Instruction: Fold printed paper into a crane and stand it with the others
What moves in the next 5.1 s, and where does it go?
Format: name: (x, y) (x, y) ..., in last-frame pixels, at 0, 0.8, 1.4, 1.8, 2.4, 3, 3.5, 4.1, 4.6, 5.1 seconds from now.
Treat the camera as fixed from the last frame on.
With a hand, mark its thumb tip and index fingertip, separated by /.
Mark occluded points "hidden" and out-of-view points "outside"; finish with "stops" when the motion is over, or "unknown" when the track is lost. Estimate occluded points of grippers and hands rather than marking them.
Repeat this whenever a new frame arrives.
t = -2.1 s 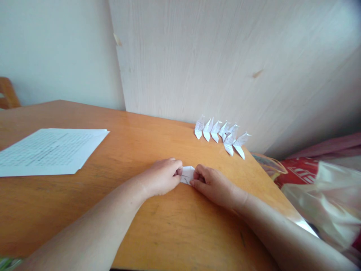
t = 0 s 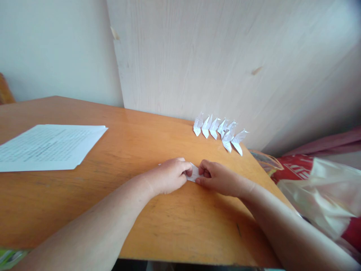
partly folded white paper crane: (193, 173) (192, 172) (194, 173) (195, 173) (192, 170) (188, 169) (185, 170) (187, 171) (190, 171) (193, 173)
left hand: (187, 176)/(189, 180) (188, 176)/(192, 180) (185, 176)/(189, 179) (184, 176)/(189, 179) (182, 173)/(187, 170) (184, 172)/(178, 151) (174, 172)/(168, 145) (180, 166)/(184, 167) (185, 174)/(187, 175) (184, 174)/(187, 175)
right hand: (200, 180)/(201, 177) (201, 183)/(191, 185) (206, 191)/(199, 194) (211, 183)/(212, 188) (195, 190)/(191, 187) (197, 190)/(189, 186) (197, 191)/(190, 186) (198, 191)/(189, 186) (200, 193)/(190, 188) (206, 169)/(200, 167)

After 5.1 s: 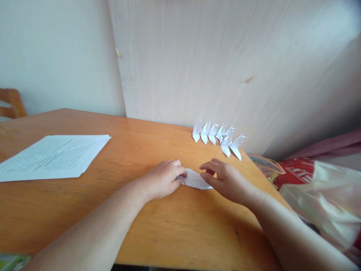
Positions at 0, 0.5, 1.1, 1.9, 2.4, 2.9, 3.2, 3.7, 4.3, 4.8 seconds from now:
partly folded white paper crane: (192, 179) (189, 182) (188, 184) (187, 183) (186, 183) (187, 180) stops
left hand: (184, 180)/(186, 181) (180, 174)/(186, 173) (183, 179)/(189, 180) (184, 180)/(185, 183) (184, 180)/(185, 185) (182, 185)/(184, 185) (181, 186)/(179, 190) (179, 183)/(177, 190) (186, 178)/(178, 187) (184, 181)/(177, 185)
right hand: (204, 174)/(199, 172) (198, 188)/(195, 192) (206, 176)/(195, 171) (198, 188)/(190, 185) (197, 189)/(191, 188) (196, 186)/(192, 190) (194, 181)/(194, 186) (192, 178)/(195, 182) stops

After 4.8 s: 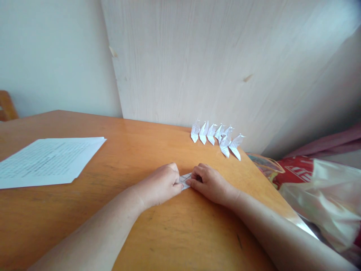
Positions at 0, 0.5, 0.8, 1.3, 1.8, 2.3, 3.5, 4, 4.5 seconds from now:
left hand: (182, 184)/(175, 188) (181, 184)/(176, 188) (180, 183)/(178, 186) (186, 184)/(184, 188) (185, 184)/(188, 187) (184, 186)/(189, 187) (178, 190)/(190, 189) (175, 192)/(190, 187) (173, 193)/(190, 186)
right hand: (190, 181)/(196, 183) (190, 181)/(195, 183) (189, 181)/(195, 182) (189, 181)/(198, 180) (196, 179)/(205, 179) (204, 176)/(203, 180) (188, 202)/(187, 197) (188, 205)/(183, 198) (187, 206)/(185, 202)

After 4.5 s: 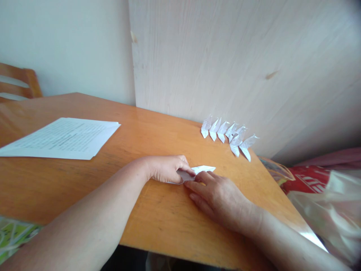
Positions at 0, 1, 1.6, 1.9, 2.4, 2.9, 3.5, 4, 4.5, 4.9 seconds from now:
left hand: (180, 182)/(197, 178) (178, 181)/(196, 178) (185, 177)/(195, 180) (185, 177)/(195, 178) (197, 178)/(193, 178) (195, 179)/(193, 177) (193, 179)/(195, 178) (187, 180)/(194, 177) (192, 181)/(192, 179) (192, 180)/(192, 174)
right hand: (194, 195)/(192, 191) (194, 195)/(188, 190) (201, 190)/(192, 186) (195, 195)/(188, 184) (207, 183)/(196, 178) (201, 172)/(207, 156) (208, 172)/(213, 151) (209, 167)/(205, 163) (195, 178)/(198, 178) (191, 177)/(197, 177)

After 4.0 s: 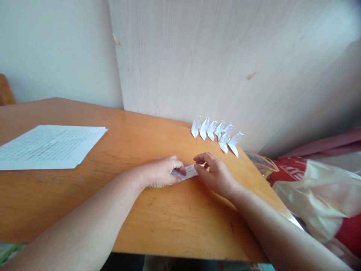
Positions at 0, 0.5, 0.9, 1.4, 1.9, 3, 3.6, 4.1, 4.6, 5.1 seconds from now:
partly folded white paper crane: (187, 172) (181, 173) (179, 173) (176, 174) (175, 175) (184, 175) (185, 165) (176, 147) (173, 146) (179, 154)
left hand: (179, 181)/(185, 177) (183, 182)/(183, 180) (183, 181)/(183, 174) (183, 183)/(181, 170) (180, 183)/(170, 161) (176, 162)/(176, 165) (180, 165)/(176, 167) (173, 149)/(167, 150) (169, 146)/(165, 149) (179, 152)/(179, 154)
right hand: (198, 166)/(195, 162) (186, 178)/(189, 178) (182, 177)/(188, 177) (181, 177)/(187, 176) (180, 176)/(186, 176) (198, 160)/(197, 163) (204, 152)/(201, 148) (212, 145)/(210, 143) (183, 143)/(178, 150) (185, 150)/(187, 160)

